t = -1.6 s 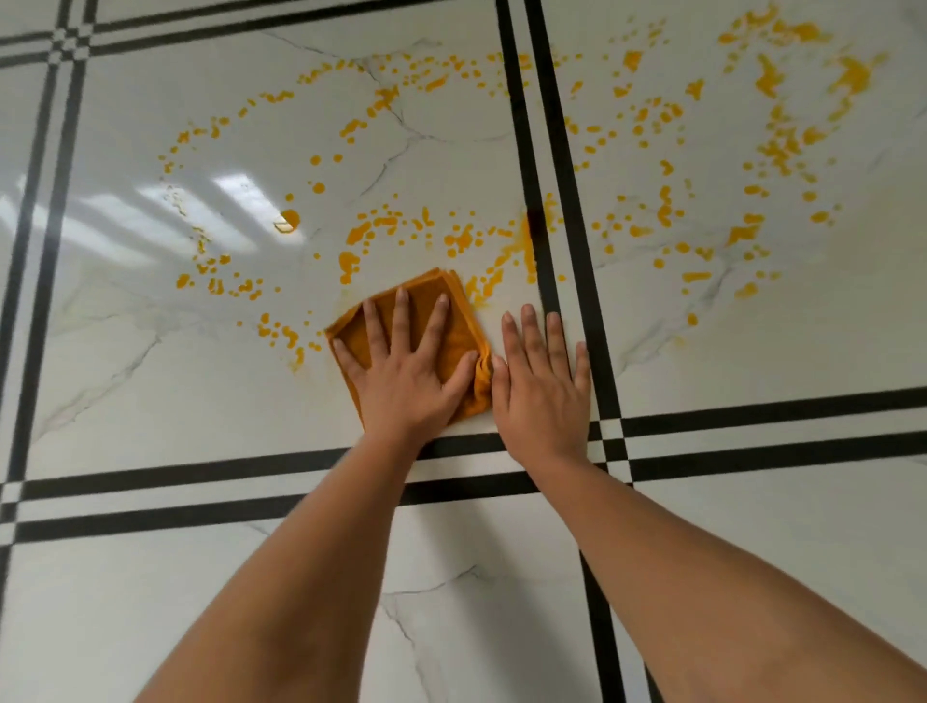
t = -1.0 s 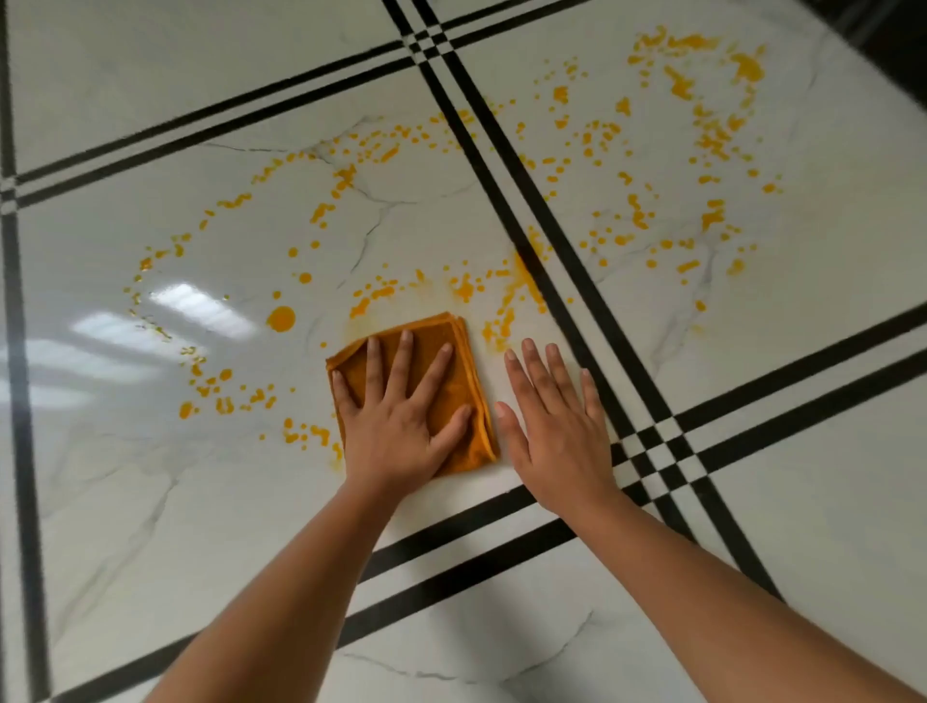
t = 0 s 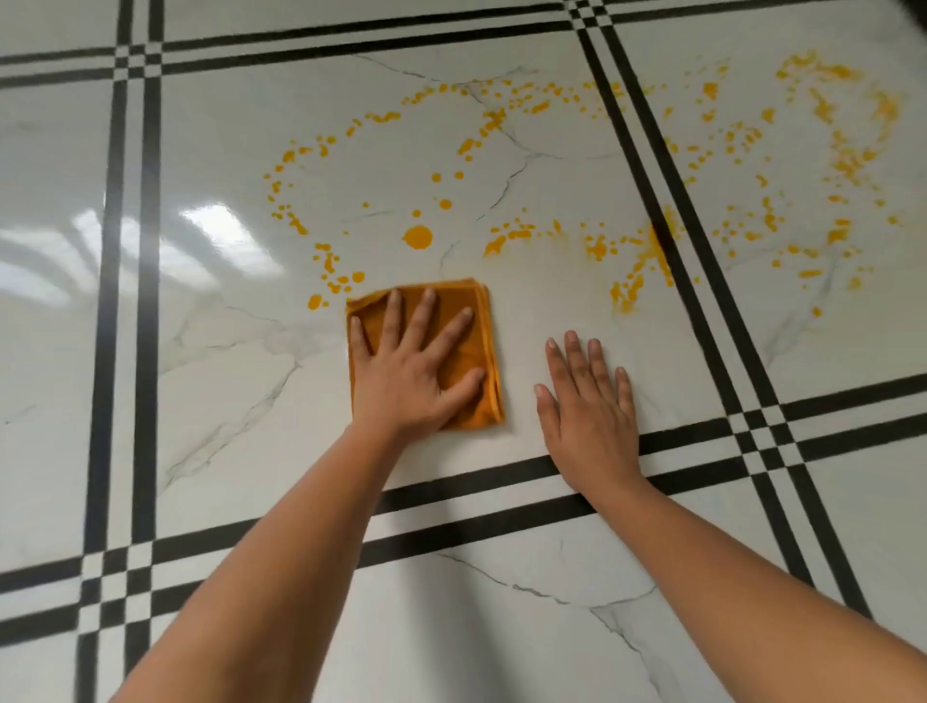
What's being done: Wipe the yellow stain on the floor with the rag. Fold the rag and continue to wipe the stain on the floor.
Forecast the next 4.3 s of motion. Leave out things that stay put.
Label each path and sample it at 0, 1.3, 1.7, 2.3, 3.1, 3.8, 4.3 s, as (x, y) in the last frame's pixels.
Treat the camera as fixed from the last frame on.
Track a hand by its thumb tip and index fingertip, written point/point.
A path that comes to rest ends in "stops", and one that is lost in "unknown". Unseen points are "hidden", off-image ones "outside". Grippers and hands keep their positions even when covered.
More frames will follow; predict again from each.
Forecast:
orange rag: (424, 357) (333, 279) (326, 272) (397, 224) (439, 216) (473, 178) hidden
left hand: (476, 364)/(461, 301) (382, 294)/(362, 240) (374, 277)/(356, 226) (452, 240)/(448, 189) (487, 243)/(500, 192) (456, 109)/(467, 105) unknown
right hand: (543, 387)/(555, 337) (428, 290)/(439, 264) (426, 238)/(436, 236) (473, 296)/(514, 275) (505, 297)/(539, 285) (473, 161)/(485, 159) unknown

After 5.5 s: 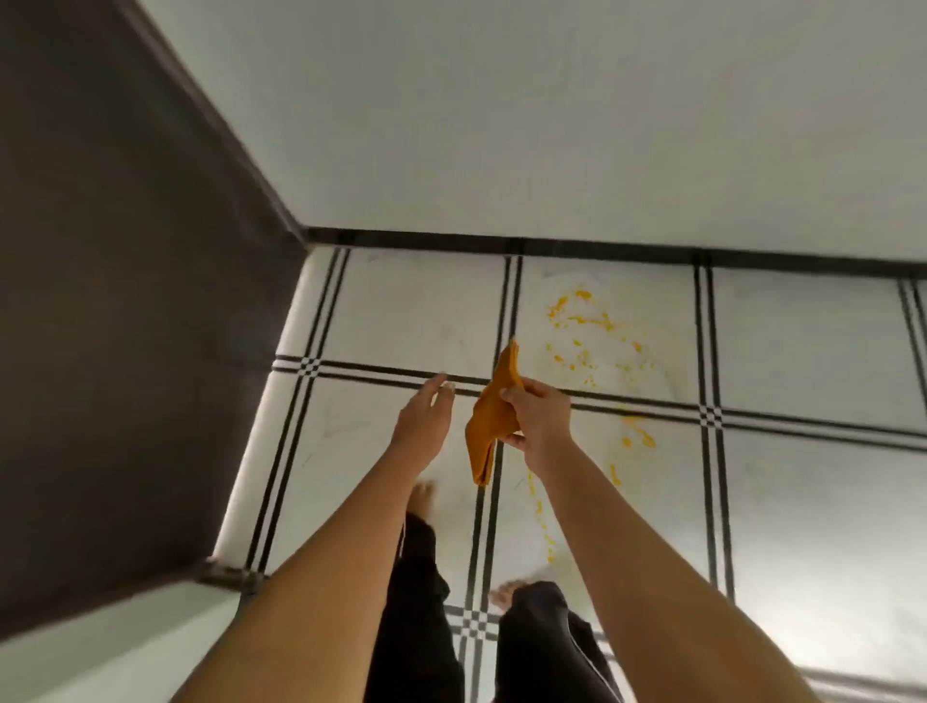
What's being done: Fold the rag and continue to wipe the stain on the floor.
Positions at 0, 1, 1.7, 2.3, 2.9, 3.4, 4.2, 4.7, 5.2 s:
orange rag: (494, 415) (531, 443) (558, 458) (553, 543) (562, 550) (599, 510) (588, 459) (590, 464) (566, 449)
left hand: (447, 380)/(446, 367) (510, 419)/(515, 407) (524, 441)/(530, 423) (535, 494)/(549, 479) (565, 489)/(580, 471) (568, 449)/(580, 430) (564, 433)/(572, 411) (545, 428)/(551, 407) (580, 452)/(586, 427)
right hand: (501, 393)/(505, 379) (528, 429)/(550, 425) (546, 442)/(565, 435) (549, 524)/(570, 524) (550, 532)/(570, 527) (594, 489)/(616, 490) (579, 442)/(598, 433) (581, 446)/(602, 441) (597, 468)/(611, 466)

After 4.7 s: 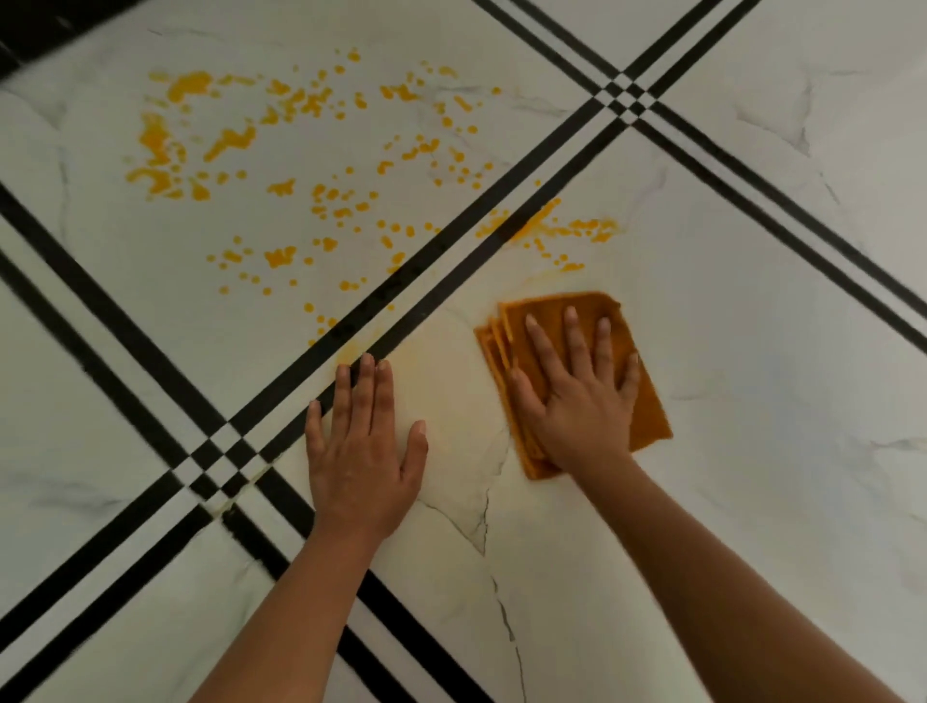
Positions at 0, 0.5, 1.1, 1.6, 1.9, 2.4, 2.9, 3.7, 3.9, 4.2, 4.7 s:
orange rag: (572, 383) (502, 412) (520, 290) (550, 243) (563, 228) (549, 213) (538, 214) (437, 220) (428, 234) (412, 268) (312, 291)
left hand: (415, 420)/(377, 363) (537, 385)/(486, 322) (588, 285)/(560, 219) (612, 262)/(629, 208) (624, 245)/(634, 185) (617, 218)/(612, 160) (610, 216)/(601, 156) (500, 218)/(491, 161) (493, 229)/(480, 171) (476, 264)/(461, 207) (384, 283)/(355, 224)
right hand: (519, 369)/(539, 313) (600, 376)/(607, 338) (630, 307)/(652, 269) (647, 261)/(674, 231) (645, 261)/(672, 230) (643, 266)/(674, 230) (643, 264)/(673, 232) (554, 233)/(574, 198) (538, 238)/(561, 203) (516, 257)/(535, 217) (450, 313)/(466, 266)

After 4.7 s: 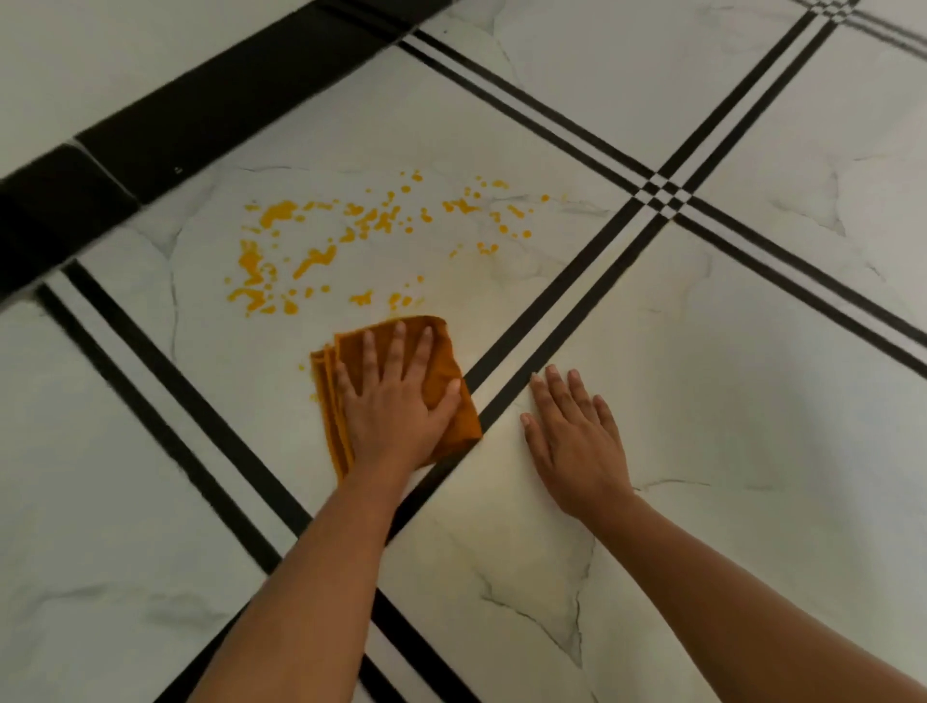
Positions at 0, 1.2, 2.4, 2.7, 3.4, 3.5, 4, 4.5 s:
orange rag: (394, 394) (452, 473) (417, 347) (442, 295) (527, 201) (523, 219) (412, 234) (341, 203)
left hand: (460, 384)/(430, 329) (394, 484)/(370, 436) (326, 343)/(289, 301) (352, 316)/(327, 276) (438, 264)/(398, 246) (438, 265)/(397, 249) (374, 267)/(329, 258) (230, 295)/(184, 287)
right hand: (529, 415)/(536, 365) (424, 472)/(424, 406) (370, 350)/(379, 304) (403, 297)/(407, 256) (490, 206)/(488, 172) (495, 231)/(471, 200) (381, 246)/(364, 224) (300, 215)/(295, 170)

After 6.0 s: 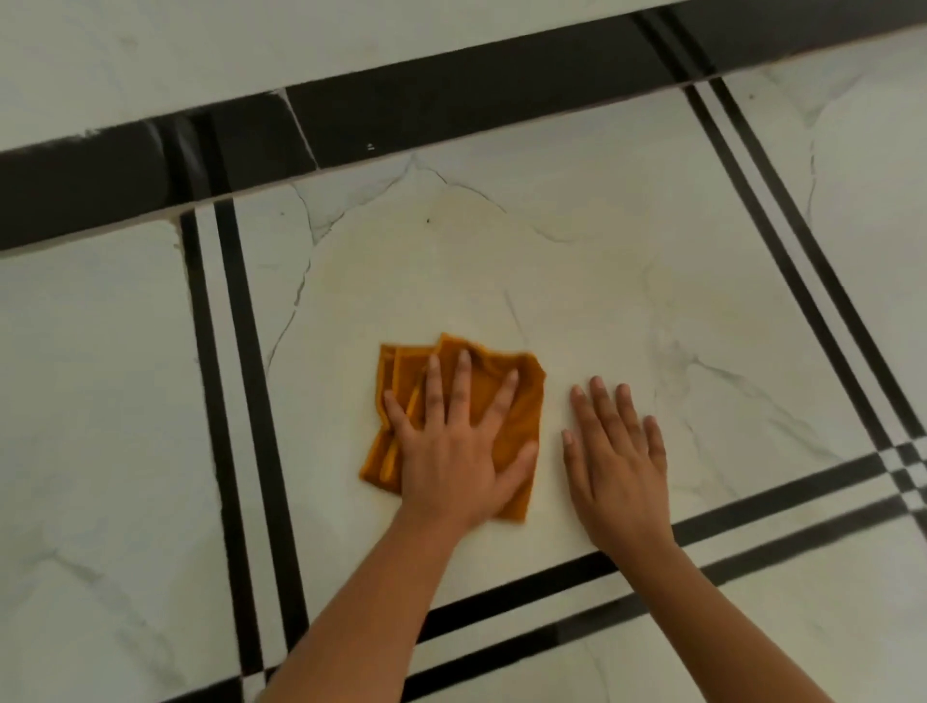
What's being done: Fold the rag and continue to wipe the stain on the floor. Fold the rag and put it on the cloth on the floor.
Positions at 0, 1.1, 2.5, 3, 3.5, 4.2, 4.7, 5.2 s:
orange rag: (455, 428) (375, 505) hidden hidden hidden hidden hidden hidden
left hand: (531, 439)/(507, 371) (459, 501)/(415, 437) unknown
right hand: (568, 435)/(583, 380) (484, 493)/(499, 429) unknown

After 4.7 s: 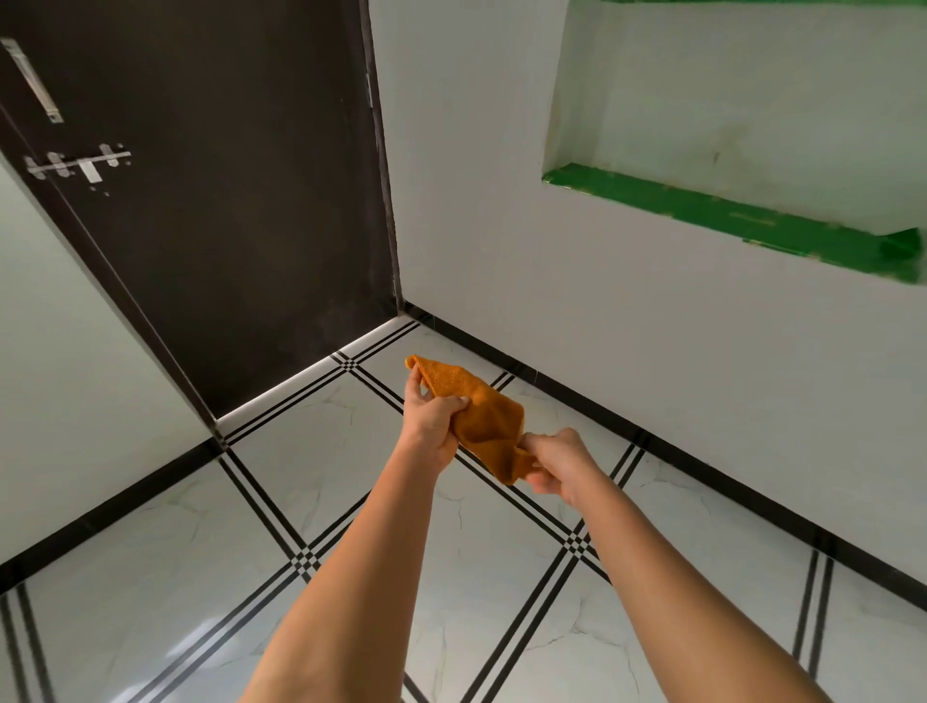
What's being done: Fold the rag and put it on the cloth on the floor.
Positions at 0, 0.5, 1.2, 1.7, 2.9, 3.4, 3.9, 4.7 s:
orange rag: (478, 417) (490, 423) (477, 379) (483, 388) hidden hidden hidden hidden
left hand: (473, 398)/(426, 368) (479, 372)/(448, 344) (433, 326)/(423, 326) (453, 363)/(445, 328) outside unknown
right hand: (519, 443)/(527, 446) (511, 394)/(517, 394) (512, 328)/(509, 344) (507, 382)/(513, 355) unknown

